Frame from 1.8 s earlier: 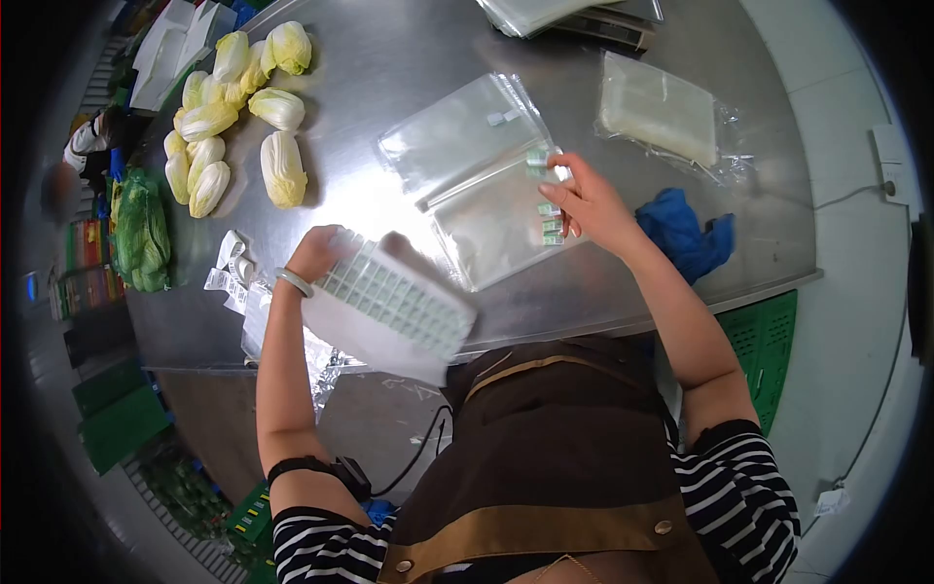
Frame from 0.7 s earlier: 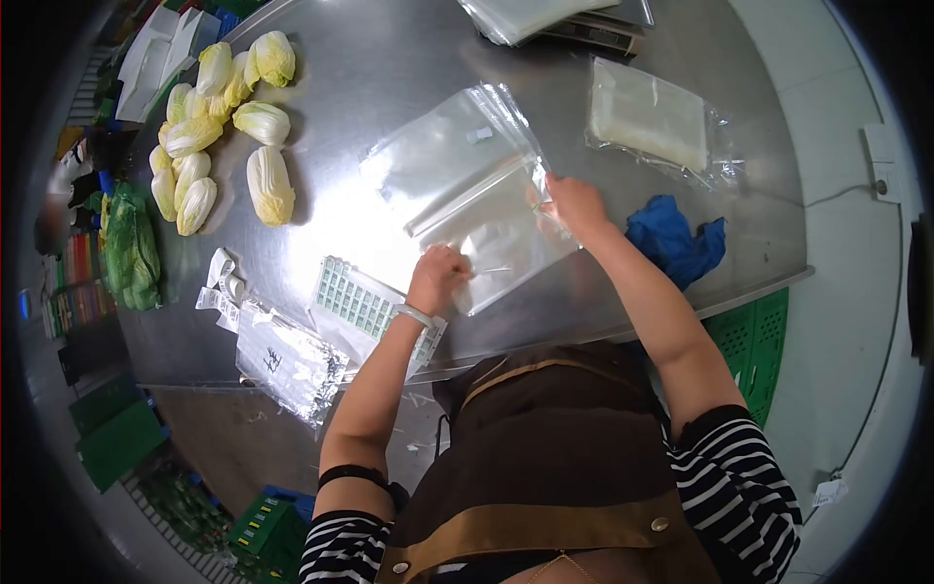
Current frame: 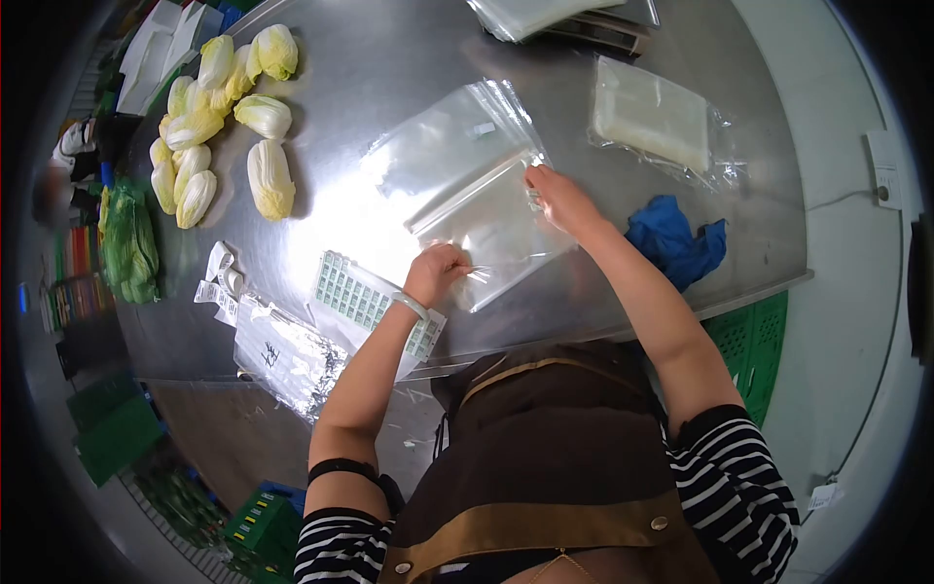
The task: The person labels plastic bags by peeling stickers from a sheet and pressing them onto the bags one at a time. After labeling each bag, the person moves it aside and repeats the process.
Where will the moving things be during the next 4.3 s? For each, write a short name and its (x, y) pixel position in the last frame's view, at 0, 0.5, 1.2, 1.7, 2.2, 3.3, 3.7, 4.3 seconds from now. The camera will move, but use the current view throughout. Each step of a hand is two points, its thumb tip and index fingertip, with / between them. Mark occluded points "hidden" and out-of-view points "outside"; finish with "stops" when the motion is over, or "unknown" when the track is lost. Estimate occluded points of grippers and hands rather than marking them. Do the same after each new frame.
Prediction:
clear plastic bag: (489, 229) (458, 186) hidden hidden hidden hidden hidden hidden
clear plastic bag: hidden hidden (476, 205) (493, 230) (492, 231) (464, 205) hidden hidden
left hand: (467, 272)/(464, 267) (391, 217)/(398, 219) (424, 225)/(427, 231) (469, 276)/(466, 266) (468, 270)/(466, 263) (412, 212)/(419, 223) (327, 261)/(321, 251) (341, 260)/(336, 240)
right hand: (541, 195)/(535, 186) (545, 186)/(554, 167) (537, 182)/(544, 174) (539, 193)/(538, 177) (535, 190)/(536, 177) (527, 212)/(529, 192) (466, 276)/(456, 238) (402, 303)/(396, 283)

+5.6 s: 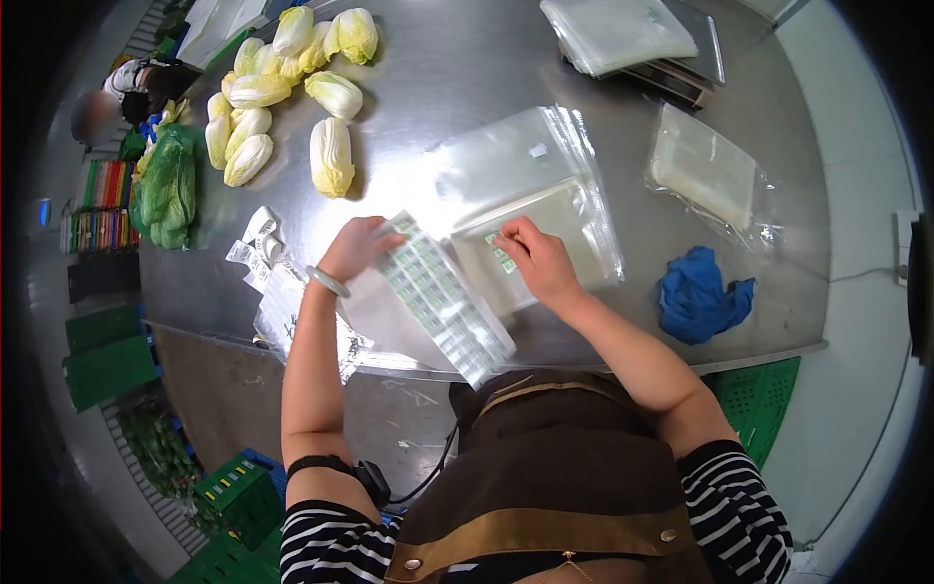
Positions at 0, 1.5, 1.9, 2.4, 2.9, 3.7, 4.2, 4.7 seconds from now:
sheet of green stickers: (433, 302) (397, 293) (397, 293) (397, 293) (433, 311) (489, 296) (511, 301) (520, 316)
clear plastic bag: hidden (497, 207) (534, 247) (516, 216) hidden hidden hidden hidden
left hand: (402, 242)/(395, 242) (412, 215)/(418, 217) (506, 276)/(501, 271) (438, 280)/(444, 266) (445, 282)/(436, 275) (487, 287)/(472, 272) (498, 291)/(484, 274) (496, 291)/(486, 276)
right hand: (495, 246)/(505, 236) (575, 215)/(584, 206) (574, 217)/(588, 198) (605, 224)/(616, 221) (500, 317)/(506, 281) (549, 274)/(564, 269) (569, 276)/(590, 282) (581, 299)/(600, 303)

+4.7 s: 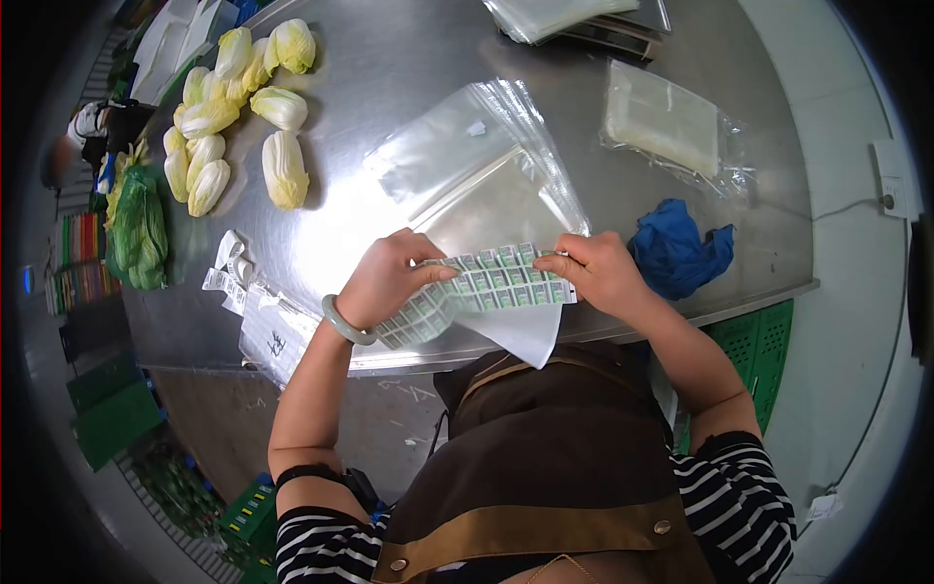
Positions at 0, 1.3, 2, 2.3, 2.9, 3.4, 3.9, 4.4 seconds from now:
sheet of green stickers: (477, 295) (368, 296) stops
clear plastic bag: hidden (488, 232) (485, 217) (473, 205) hidden hidden hidden hidden
clear plastic bag: hidden hidden hidden hidden (484, 208) (445, 182) hidden hidden
clear plastic bag: hidden hidden hidden hidden hidden hidden (479, 210) (496, 230)
left hand: (451, 274)/(440, 260) (395, 285)/(398, 276) (433, 223)/(438, 234) (433, 233)/(427, 228) (442, 238)/(445, 240) (357, 209)/(363, 213) (431, 232)/(435, 244) (466, 258)/(460, 257)
right hand: (540, 268)/(562, 270) (530, 225)/(536, 222) (534, 181)/(542, 183) (525, 203)/(532, 193) (527, 163)/(539, 157) (538, 197)/(538, 181) (527, 166)/(534, 154) (536, 178)/(543, 162)

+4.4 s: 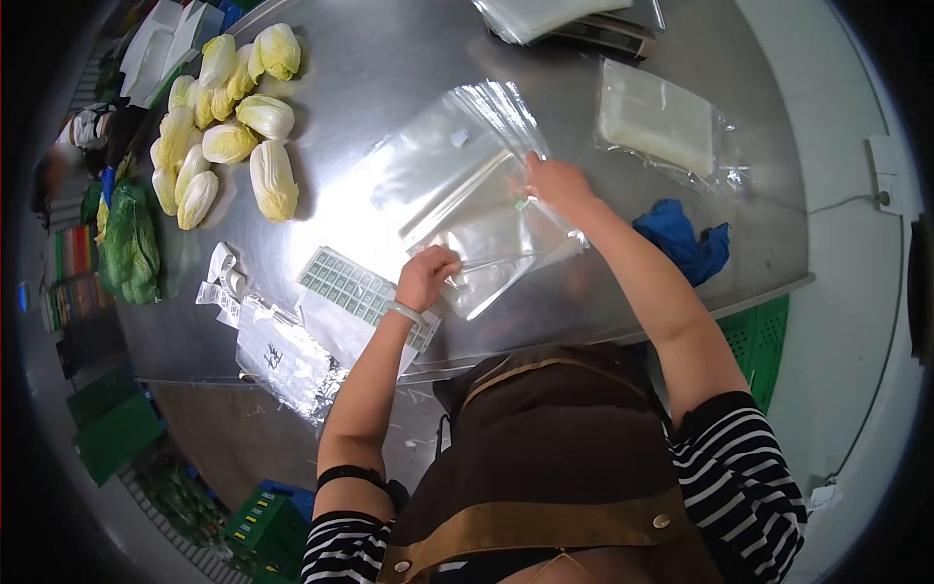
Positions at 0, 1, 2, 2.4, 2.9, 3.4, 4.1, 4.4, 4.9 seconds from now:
sheet of green stickers: (365, 311) (365, 311) (364, 298) (423, 322) (454, 314) (446, 306) (463, 313) (468, 303) (464, 301)
clear plastic bag: (490, 238) (457, 181) hidden hidden hidden hidden hidden hidden hidden
left hand: (460, 267)/(455, 266) (340, 227)/(352, 226) (317, 281)/(293, 252) (350, 314)/(340, 278) (352, 272)/(352, 280) (353, 265)/(358, 260) (396, 266)/(395, 261) (384, 258)/(385, 254) (388, 255)/(387, 251)
right hand: (530, 183)/(537, 167) (556, 162)/(570, 150) (405, 319)/(411, 263) (459, 295)/(458, 281) (511, 287)/(523, 282) (500, 290)/(510, 282) (454, 288)/(459, 266) (483, 268)/(484, 247) (475, 258)/(478, 230)

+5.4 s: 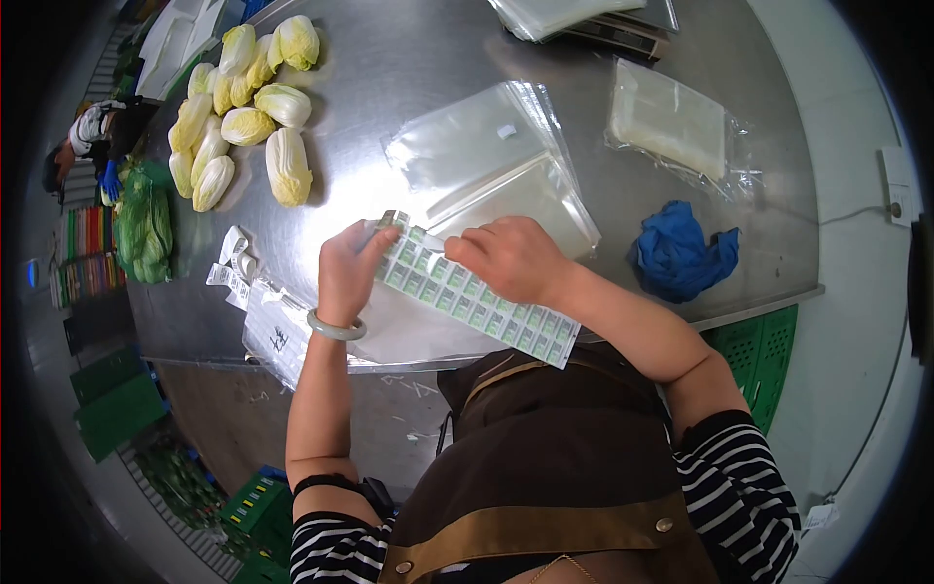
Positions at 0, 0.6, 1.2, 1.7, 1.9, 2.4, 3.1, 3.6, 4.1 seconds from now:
sheet of green stickers: (460, 296) (388, 295) stops
clear plastic bag: hidden (506, 233) (481, 200) hidden hidden hidden hidden hidden hidden
clear plastic bag: hidden hidden hidden (510, 232) (478, 197) hidden hidden hidden hidden
left hand: (389, 231)/(387, 230) (406, 237)/(404, 218) (397, 207)/(406, 211) (473, 250)/(468, 254) (395, 206)/(408, 213) (477, 257)/(471, 256) (461, 241)/(458, 245) (484, 267)/(476, 264) (348, 218)/(316, 215)
right hand: (456, 256)/(456, 242) (550, 214)/(559, 211) (560, 199)/(565, 198) (555, 187)/(567, 182) (556, 187)/(567, 177) (555, 183)/(560, 173) (542, 177)/(552, 169) (544, 193)/(545, 182) (515, 225)/(515, 204)

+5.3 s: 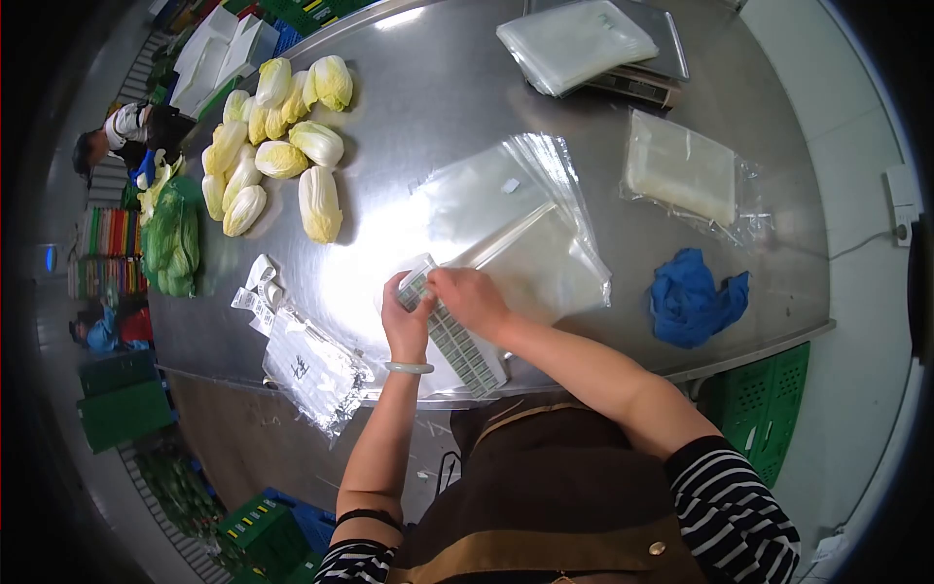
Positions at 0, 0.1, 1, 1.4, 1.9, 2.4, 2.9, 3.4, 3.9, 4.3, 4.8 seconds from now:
sheet of green stickers: (445, 330) (451, 329) (412, 327) (412, 327) (412, 327) (412, 327) (412, 327) (412, 327) (415, 331) (429, 347) (459, 360)
blue cloth: (696, 299) (696, 299) (696, 299) (696, 299) (696, 299) (696, 299) (699, 295) (686, 311) (690, 317) (686, 325) (686, 325)
clear plastic bag: hidden hidden (508, 246) (525, 278) (521, 275) (507, 249) hidden hidden hidden hidden hidden
left hand: (431, 294)/(411, 273) (429, 293)/(407, 272) (439, 265)/(446, 274) (507, 313)/(501, 305) (506, 317)/(497, 299) (421, 257)/(432, 262) (596, 320)/(604, 302) (645, 356)/(637, 348) (457, 304)/(443, 292) (425, 328)/(418, 313) (441, 330)/(431, 329)
right hand: (429, 287)/(438, 281) (428, 294)/(437, 287) (572, 251)/(578, 241) (569, 247)/(575, 232) (554, 261)/(559, 242) (587, 250)/(600, 232) (666, 330)/(673, 307) (673, 364)/(671, 353) (678, 373)/(684, 335) (509, 375)/(508, 330) (515, 317)/(530, 323)

